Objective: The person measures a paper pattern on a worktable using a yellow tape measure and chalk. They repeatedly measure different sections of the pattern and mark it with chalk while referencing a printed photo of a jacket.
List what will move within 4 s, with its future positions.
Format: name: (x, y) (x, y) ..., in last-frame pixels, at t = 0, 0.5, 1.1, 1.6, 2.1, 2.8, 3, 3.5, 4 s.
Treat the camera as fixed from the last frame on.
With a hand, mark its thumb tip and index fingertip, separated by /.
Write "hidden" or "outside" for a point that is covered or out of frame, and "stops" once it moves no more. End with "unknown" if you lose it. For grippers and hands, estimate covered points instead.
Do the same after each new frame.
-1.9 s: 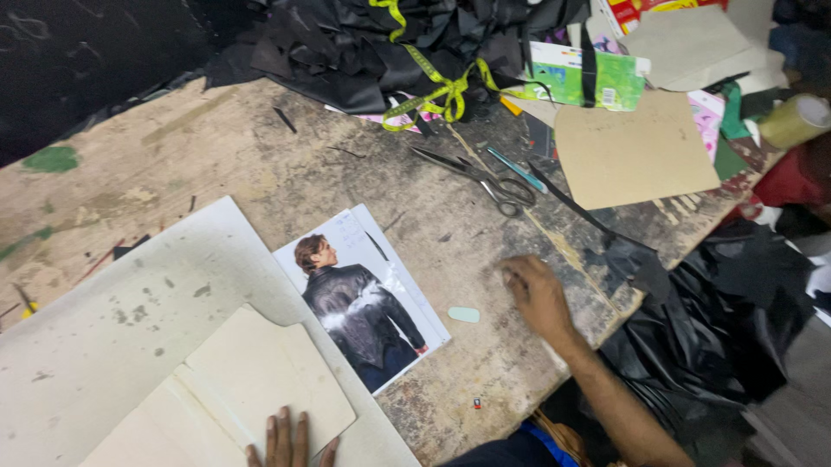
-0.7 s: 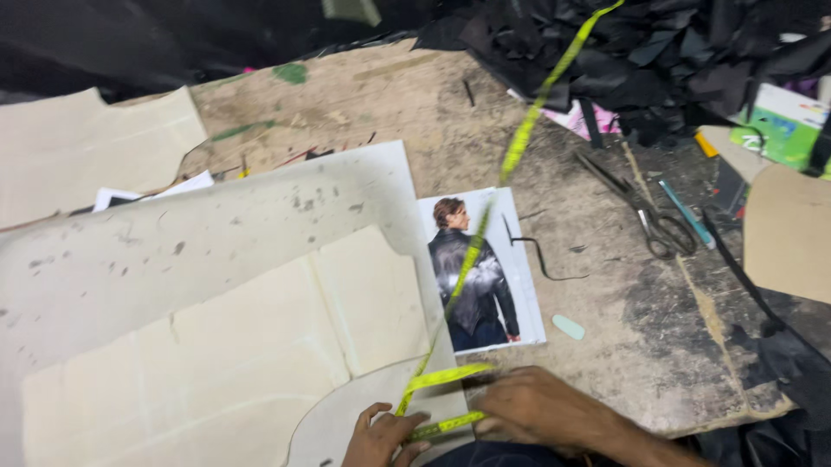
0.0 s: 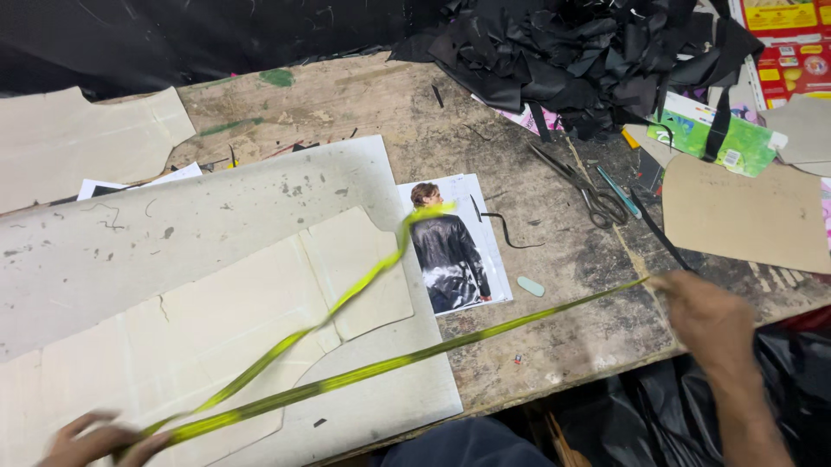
yellow tape measure: (351, 376) (377, 383) (421, 344) (393, 342) (382, 353) (362, 231) stops
left hand: (184, 425)/(160, 430) (107, 434)/(101, 432) (362, 308)/(368, 304) (413, 417)/(423, 412) (374, 361)/(380, 355) (353, 228)/(355, 222) (352, 216)/(350, 209) (363, 238)/(357, 219) (367, 242)/(355, 218)
right hand: (663, 284)/(663, 283) (662, 260)/(670, 247) (517, 250)/(500, 229) (498, 258)/(496, 253) (410, 371)/(419, 385) (397, 289)/(389, 299) (389, 289)/(385, 299) (387, 287)/(385, 301) (401, 307)/(396, 320)

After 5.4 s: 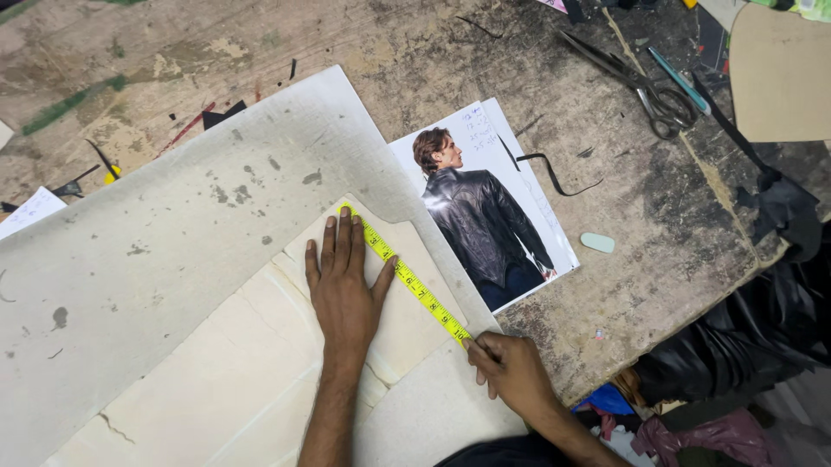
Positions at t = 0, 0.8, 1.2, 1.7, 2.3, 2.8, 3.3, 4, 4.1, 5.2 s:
yellow tape measure: (409, 279) (412, 279) (417, 282) (421, 291) (434, 315) (444, 323) (450, 331) (460, 340) (457, 345) (509, 436)
pale blue tailor's chalk: (597, 241) (597, 241) (597, 241) (597, 241) (597, 241) (597, 241) (597, 241) (583, 253) (582, 253) (462, 326)
left hand: (395, 258)/(354, 220) (400, 258)/(356, 218) (401, 260)/(358, 221) (405, 267)/(360, 227) (411, 282)/(368, 245) (406, 280)/(366, 244) (406, 274)/(365, 235) (393, 280)/(388, 265) (391, 283)/(390, 270) (445, 441)/(437, 414)
right hand: (468, 348)/(474, 369) (468, 350)/(477, 371) (471, 347)/(481, 370) (476, 354)/(486, 376) (484, 372)/(493, 394) (492, 373)/(484, 383) (502, 393)/(490, 397) (594, 278)/(590, 246) (595, 277)/(590, 244) (489, 348)/(469, 326)

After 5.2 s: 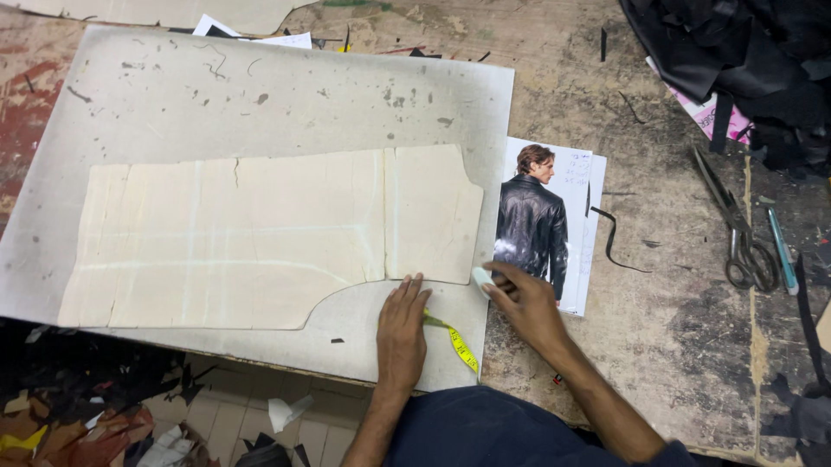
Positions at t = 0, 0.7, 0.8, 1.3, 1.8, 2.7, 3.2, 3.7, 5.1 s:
yellow tape measure: (458, 344) (444, 345) (446, 347) (451, 345) (465, 341) (624, 345) (561, 364) (822, 248) (701, 248)
pale blue tailor's chalk: (482, 276) (458, 258) (459, 254) (460, 254) (462, 255) (576, 370) (647, 403) hidden (559, 259)
left hand: (416, 312)/(425, 289) (420, 311)/(430, 293) (420, 314)/(431, 294) (425, 314)/(434, 291) (444, 312)/(454, 289) (536, 266)/(556, 259) (320, 145)/(339, 123) (568, 288)/(591, 269) (454, 399)/(455, 383)
right hand: (489, 289)/(487, 268) (460, 270)/(458, 250) (463, 266)/(461, 246) (463, 266)/(461, 245) (464, 266)/(463, 246) (544, 385)/(540, 335) (612, 414)/(605, 400) outside (541, 261)/(557, 225)

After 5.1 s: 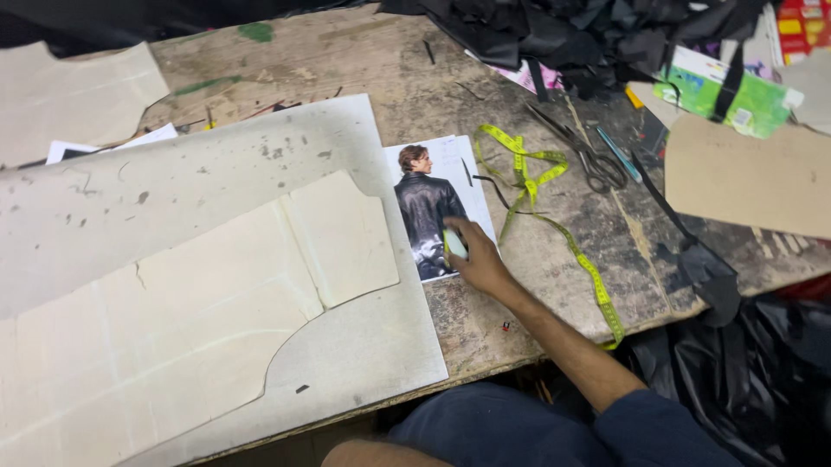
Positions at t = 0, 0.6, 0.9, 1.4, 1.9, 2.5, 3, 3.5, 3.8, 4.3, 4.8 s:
yellow tape measure: (532, 188) (519, 177) stops
pale blue tailor's chalk: (456, 244) (435, 220) stops
printed sheet of three jacket views: hidden hidden hidden hidden hidden hidden hidden (483, 198) (483, 202) (488, 199) (498, 186)
left hand: (406, 394)/(402, 379) (356, 344)/(343, 310) (448, 316)/(446, 280) (457, 305)/(456, 275) (460, 306)/(456, 281) (461, 307)/(458, 286) (357, 310)/(358, 293) (315, 321)/(309, 307) (314, 325)/(304, 310) (444, 310)/(422, 273) (464, 306)/(435, 263)
right hand: (446, 254)/(447, 219) (494, 254)/(486, 235) (463, 225)/(477, 189) (478, 220)/(490, 202) (484, 219)/(494, 204) (483, 205)/(483, 196) (470, 165)/(463, 139) (463, 157)/(460, 142) (477, 150)/(473, 140) (481, 146)/(485, 134) (493, 147)/(494, 140)

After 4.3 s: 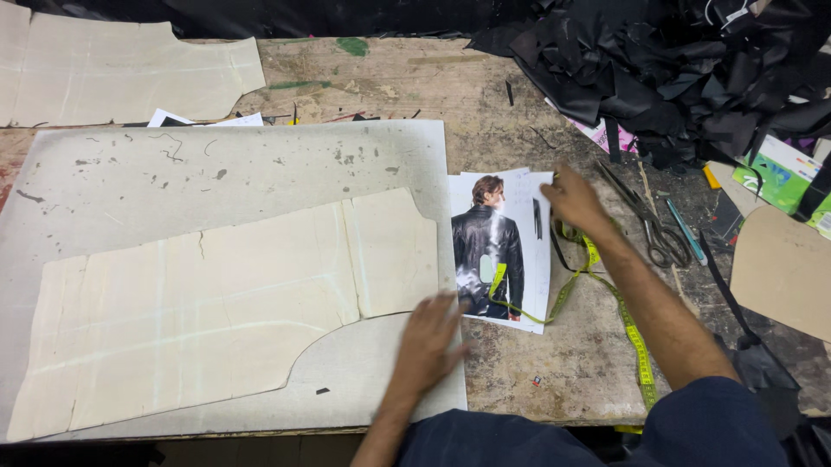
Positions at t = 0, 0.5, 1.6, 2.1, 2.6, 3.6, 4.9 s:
printed sheet of three jacket views: (540, 240) (554, 230) (569, 218) (564, 220) (564, 226) (614, 230) (364, 291)
left hand: (475, 343)/(460, 301) (495, 344)/(474, 293) (559, 264)/(558, 216) (553, 253)/(549, 220) (550, 256)/(540, 233) (522, 252)/(480, 250) (390, 267)/(345, 222)
right hand: (543, 187)/(550, 176) (556, 190)/(559, 184) (563, 239)/(559, 240) (560, 249)/(558, 235) (565, 242)/(569, 233) (580, 294)/(587, 279) (419, 331)/(421, 302)

